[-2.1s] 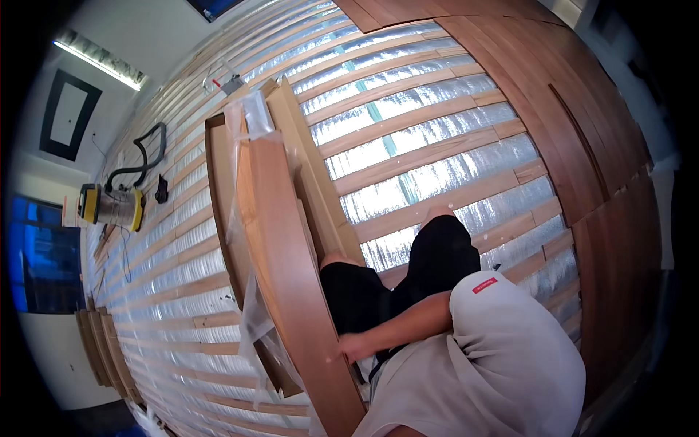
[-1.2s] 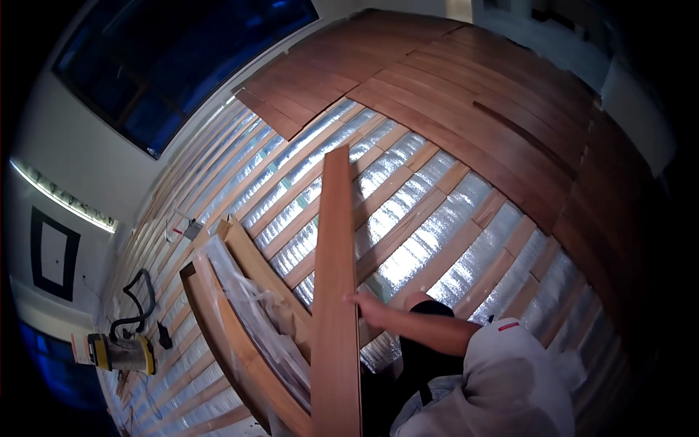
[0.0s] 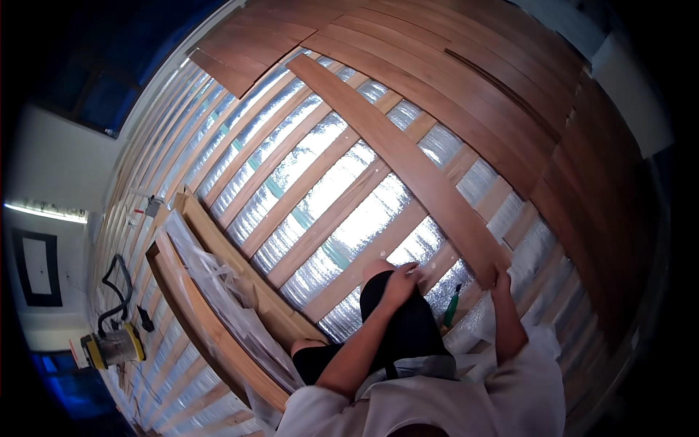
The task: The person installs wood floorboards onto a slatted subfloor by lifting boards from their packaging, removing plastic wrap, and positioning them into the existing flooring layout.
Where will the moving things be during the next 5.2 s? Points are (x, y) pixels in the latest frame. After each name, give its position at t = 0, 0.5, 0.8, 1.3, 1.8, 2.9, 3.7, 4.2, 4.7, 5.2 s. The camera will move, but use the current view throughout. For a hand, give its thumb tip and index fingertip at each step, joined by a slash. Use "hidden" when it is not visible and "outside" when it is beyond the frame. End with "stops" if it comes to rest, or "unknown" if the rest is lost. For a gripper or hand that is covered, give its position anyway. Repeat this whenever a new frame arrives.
reddish wood floorboard: (404, 158) (403, 146) (394, 125) (405, 115) (410, 118) stops
reddish wood floorboard: (205, 317) (202, 324) (199, 325) (198, 314) (194, 314) (248, 350) (243, 347) (240, 350) (248, 365) (256, 371)
left hand: (418, 270)/(414, 264) (282, 372)/(280, 372) (303, 376)/(296, 377) (300, 375)/(294, 380) (299, 379)/(291, 382) (315, 400)/(290, 402) (333, 403)/(304, 402) (312, 415)/(303, 409) (327, 425)/(315, 420) outside
right hand: (498, 263)/(494, 260) (461, 231)/(467, 221) (423, 189)/(424, 172) (428, 162)/(428, 147) (420, 160)/(422, 151) (452, 272)/(450, 266) (460, 304)/(461, 301) (453, 299)/(452, 296) (281, 325)/(281, 318) (282, 390)/(287, 387)

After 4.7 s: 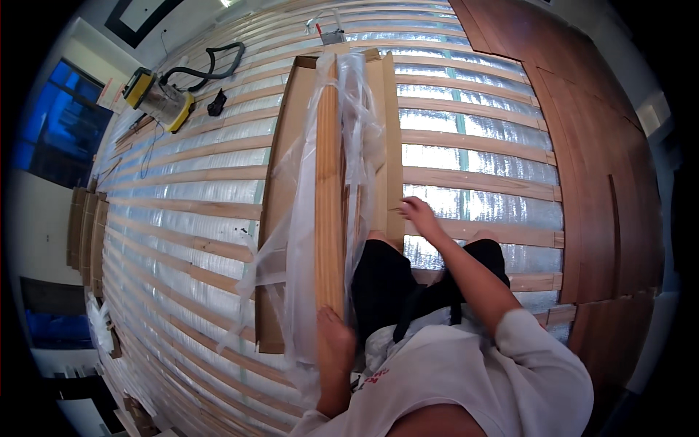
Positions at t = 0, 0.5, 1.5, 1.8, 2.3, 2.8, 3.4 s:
reddish wood floorboard: (329, 208) (324, 221) (437, 211) (448, 189) (526, 183) (559, 205) (557, 187)
left hand: (338, 323)/(329, 310) (331, 358)/(316, 347) (360, 293)/(351, 302) (412, 217)/(410, 227) (499, 177)/(491, 188) (505, 228)/(500, 229) (339, 265)/(333, 268)
right hand: (403, 205)/(402, 202) (315, 259)/(321, 260) (452, 220)/(448, 210) (491, 186)/(476, 178) (523, 326)/(501, 310) (525, 331)/(523, 329) (513, 311)/(532, 328)

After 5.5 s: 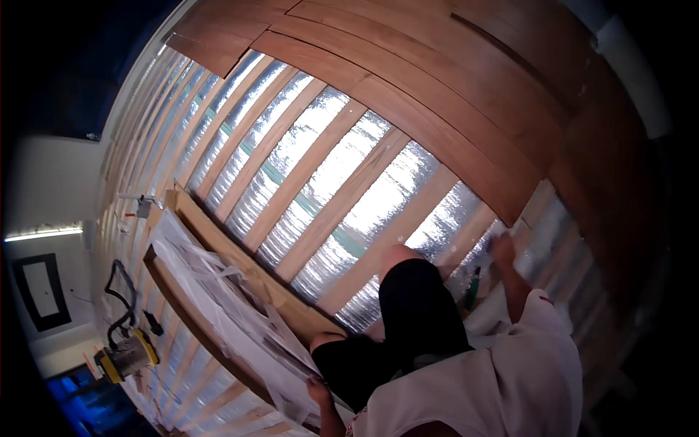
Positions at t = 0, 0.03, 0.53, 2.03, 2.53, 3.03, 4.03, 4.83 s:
reddish wood floorboard: hidden hidden (296, 350) (282, 351) (265, 395) (297, 418) (277, 364) (370, 227)
narrow white foam strip: hidden hidden hidden hidden (310, 391) (354, 436) (345, 428) (376, 245)
left hand: (314, 375)/(318, 379) (312, 377)/(318, 381) (334, 382)/(332, 382) (361, 376)/(347, 373) (333, 421)/(333, 420) outside (319, 429)/(331, 430) (371, 249)/(378, 253)
right hand: (494, 238)/(502, 237) (490, 247)/(498, 248) (475, 268)/(480, 266) (467, 267)/(464, 258) (330, 325)/(328, 316) (300, 387)/(300, 387) (284, 331)/(277, 328) (514, 289)/(478, 292)

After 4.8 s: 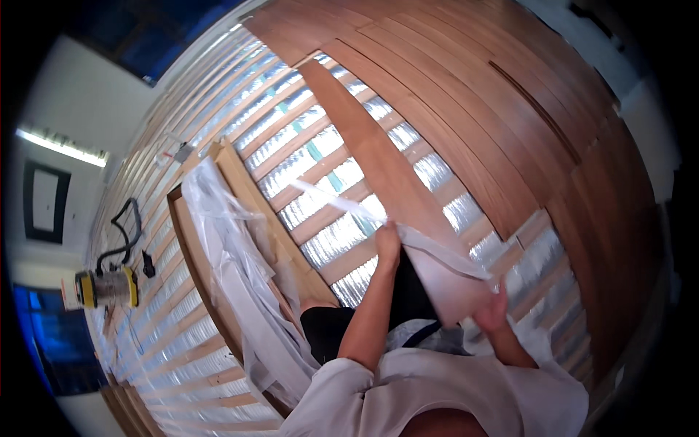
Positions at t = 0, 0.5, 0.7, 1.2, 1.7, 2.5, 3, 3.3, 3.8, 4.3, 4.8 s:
reddish wood floorboard: (391, 180) (415, 168) (418, 169) (408, 151) (401, 140) (415, 147) stops
reddish wood floorboard: hidden hidden hidden hidden hidden hidden (295, 305) (298, 310) (285, 342) (294, 380) (351, 347)
narrow white foam strip: (388, 224) (310, 297) (294, 320) (308, 343) (307, 341) (302, 403) (289, 400) stops
left hand: (384, 219)/(388, 228) (302, 302)/(309, 301) (289, 333)/(294, 332) (308, 348)/(309, 347) (312, 346)/(308, 351) (300, 416)/(297, 421) (327, 352)/(321, 351) (341, 355)/(323, 351) (314, 388)/(295, 371) (274, 370)/(272, 357) (318, 322)/(312, 300)
right hand: (500, 275)/(468, 272) (497, 253)/(497, 256) (499, 254)/(499, 257) (421, 199)/(422, 182) (416, 179)/(416, 164) (452, 288)/(452, 280) (471, 276)/(471, 273) (460, 264)/(462, 259) (364, 313)/(358, 305) outside/(314, 407) (428, 403)/(427, 380)

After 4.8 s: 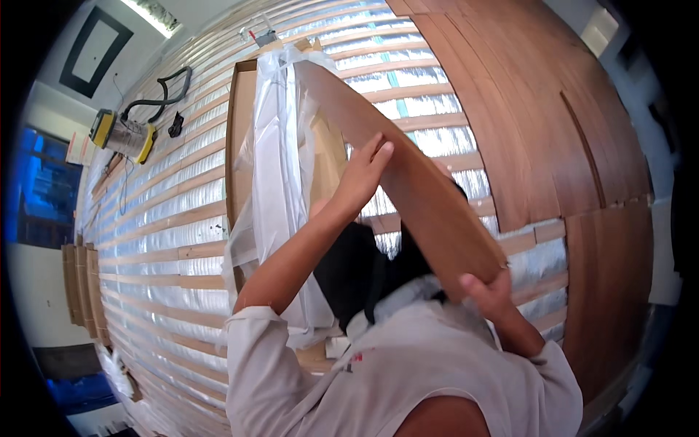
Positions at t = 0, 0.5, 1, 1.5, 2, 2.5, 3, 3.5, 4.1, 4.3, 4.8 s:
reddish wood floorboard: (410, 180) (466, 146) (517, 245) (556, 276) (585, 332) (562, 361) (550, 373) (552, 339) (551, 329) (551, 329) (557, 323)
crumpled white foam sheet: (523, 326) (523, 326) (523, 326) (501, 334) (500, 356) (452, 423) (469, 426) (474, 406) stops
left hand: (387, 145)/(379, 139) (351, 110)/(367, 115) (440, 187)/(445, 179) (498, 196)/(508, 190) (566, 236)/(570, 237) (560, 326)/(565, 323) (549, 353)/(552, 350) (551, 347)/(550, 347) (544, 353)/(537, 357) (543, 356)/(539, 358) (548, 286)/(565, 283)
right hand: (467, 278)/(469, 253) (630, 293)/(629, 275) (571, 363)/(574, 352) (493, 337)/(513, 328) (475, 395)/(476, 394) (455, 430)/(455, 434) (483, 401)/(484, 409) stops

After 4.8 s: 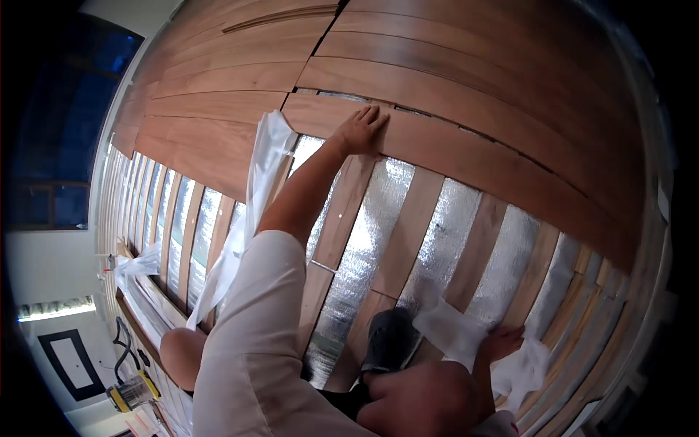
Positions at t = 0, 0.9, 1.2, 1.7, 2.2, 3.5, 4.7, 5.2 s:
reddish wood floorboard: (453, 153) (446, 152) (447, 152) (460, 151) (445, 139) stops
long white foam wrap: (260, 180) (260, 180) (260, 180) (260, 180) (277, 150) (223, 386) (198, 378) (197, 407)
left hand: (381, 151)/(389, 118) (390, 158)/(401, 113) (399, 158)/(410, 115) (393, 153)/(408, 110) (292, 177)/(280, 155) (237, 388)/(233, 387) (238, 393)/(230, 388) (224, 406)/(217, 393)
right hand: (510, 328)/(525, 328) (511, 329)/(525, 329) (513, 331)/(526, 331) (508, 333)/(525, 331) (511, 331)/(526, 329) (516, 310)/(529, 307) (201, 359)/(202, 351) (207, 399)/(211, 397)

